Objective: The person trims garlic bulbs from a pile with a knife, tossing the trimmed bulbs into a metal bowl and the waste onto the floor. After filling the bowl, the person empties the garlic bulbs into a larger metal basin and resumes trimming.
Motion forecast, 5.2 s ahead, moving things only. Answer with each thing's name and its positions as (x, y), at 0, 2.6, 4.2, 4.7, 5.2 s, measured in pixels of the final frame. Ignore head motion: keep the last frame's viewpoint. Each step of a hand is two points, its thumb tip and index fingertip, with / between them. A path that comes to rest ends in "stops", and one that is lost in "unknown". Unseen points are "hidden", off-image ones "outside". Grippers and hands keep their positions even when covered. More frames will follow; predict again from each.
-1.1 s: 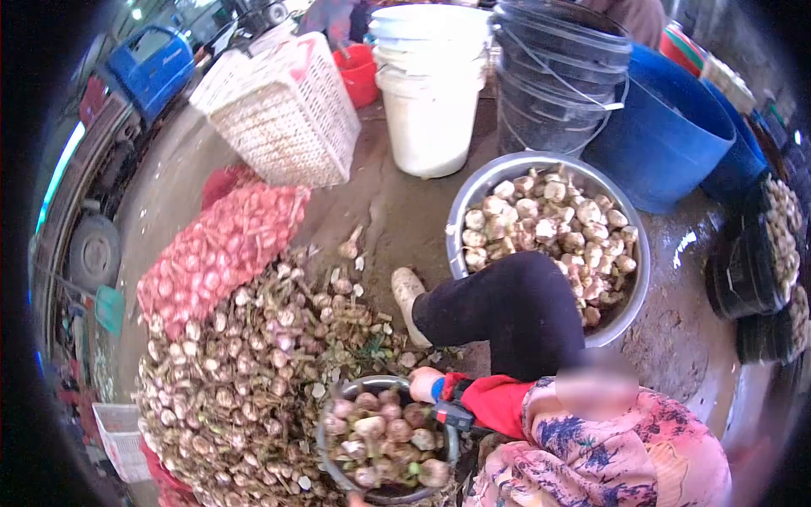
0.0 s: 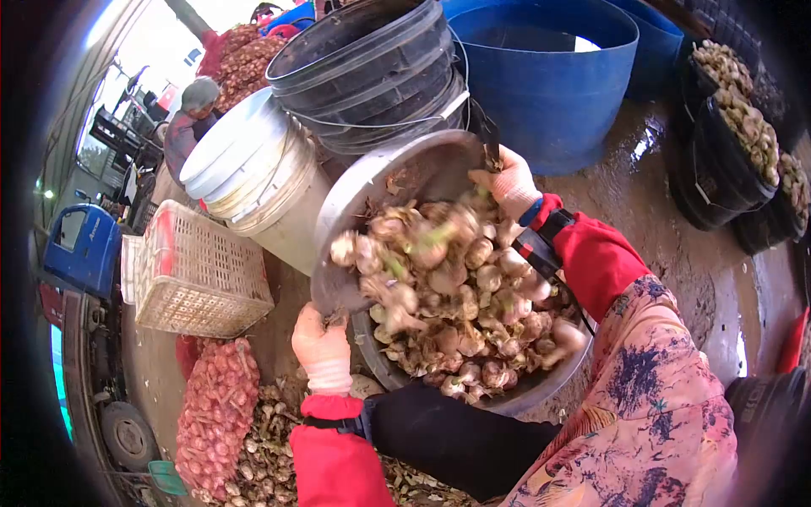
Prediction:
small metal bowl: (399, 215) hidden outside outside outside
garlic trimming knife: (488, 142) hidden hidden (648, 322) (625, 274)

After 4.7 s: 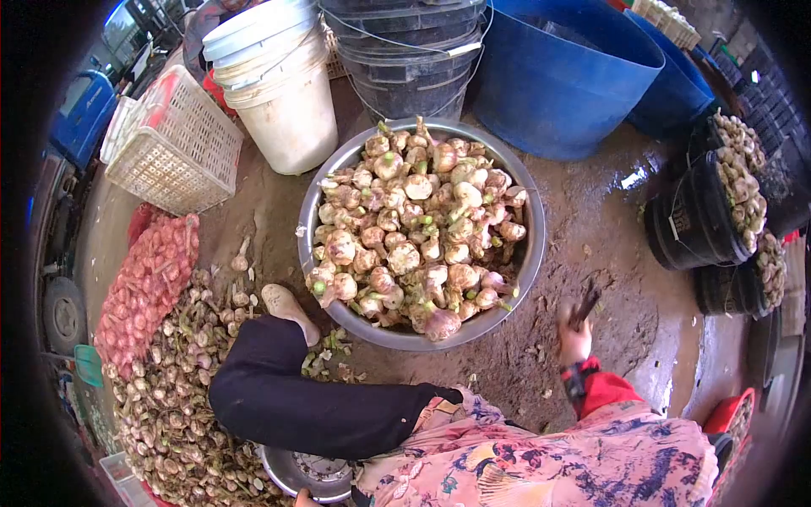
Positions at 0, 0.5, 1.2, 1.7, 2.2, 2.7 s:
small metal bowl: (309, 470) (316, 467) (323, 446) (321, 449) (321, 449) (331, 439)
garlic trimming knife: (583, 311) (571, 239) (160, 482) (256, 455) (253, 432) (275, 408)
left hand: (301, 487)/(309, 492) (316, 490)/(314, 492) (322, 488)/(326, 492) (253, 499)/(249, 499) (207, 506)/outside (252, 473)/(240, 472)
right hand: (565, 314)/(570, 305) (541, 251)/(553, 233) outside/(163, 471) (277, 479)/(269, 464) (266, 457)/(266, 443) (282, 423)/(273, 408)

